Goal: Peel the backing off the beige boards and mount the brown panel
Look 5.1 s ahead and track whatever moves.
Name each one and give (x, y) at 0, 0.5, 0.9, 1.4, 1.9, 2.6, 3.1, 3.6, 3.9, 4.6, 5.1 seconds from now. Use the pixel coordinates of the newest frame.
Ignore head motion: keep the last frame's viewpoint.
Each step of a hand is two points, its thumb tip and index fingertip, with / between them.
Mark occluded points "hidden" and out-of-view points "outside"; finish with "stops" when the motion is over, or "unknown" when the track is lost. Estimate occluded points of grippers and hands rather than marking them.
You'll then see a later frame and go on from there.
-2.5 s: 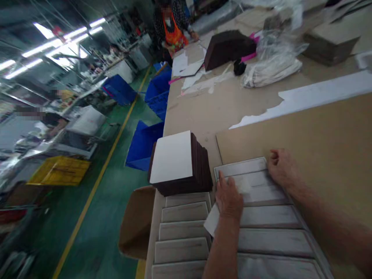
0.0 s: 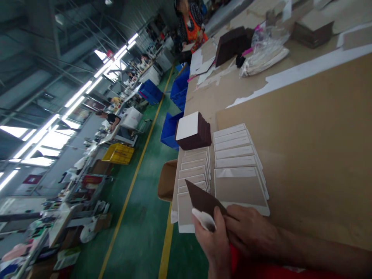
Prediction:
white backing paper strips: (204, 219) (207, 208) (214, 189) (214, 185) (215, 187) (216, 188) (217, 189) (216, 188) (217, 187) (218, 189) (217, 191)
beige board with brown face: (205, 200) (238, 217) (241, 207) (270, 200) (305, 193) stops
left hand: (214, 208)/(203, 206) (218, 207)/(217, 210) (221, 190)/(218, 190) (218, 185)/(217, 186) (216, 176)/(214, 176) (217, 178)/(214, 179) (218, 178)/(216, 179) (216, 176)/(213, 178) (217, 178)/(214, 178) (220, 177)/(218, 179) (217, 175)/(215, 175)
right hand: (227, 231)/(222, 232) (257, 197)/(255, 188) (263, 195)/(267, 190) unknown

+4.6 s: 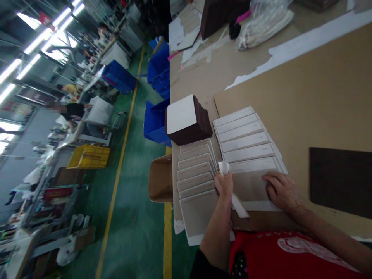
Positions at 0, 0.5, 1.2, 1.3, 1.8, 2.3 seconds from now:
white backing paper strips: (228, 186) (228, 189) (227, 186) (228, 186) (227, 186) (227, 195)
right hand: (269, 184)/(263, 179) (269, 183)/(264, 178) (262, 182)/(256, 175) (252, 180)/(248, 172) (252, 178)/(248, 170) (295, 196)/(292, 186)

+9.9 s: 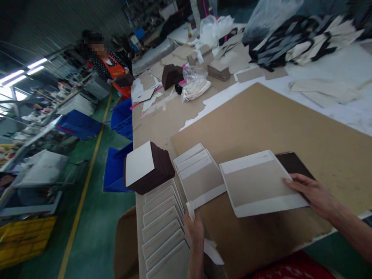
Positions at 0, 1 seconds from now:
white backing paper strips: (201, 232) (197, 225)
beige board with brown face: (263, 184) (279, 183)
left hand: (194, 209)/(193, 210) (192, 204)/(188, 201)
right hand: (294, 181)/(292, 181) (239, 182)/(237, 175)

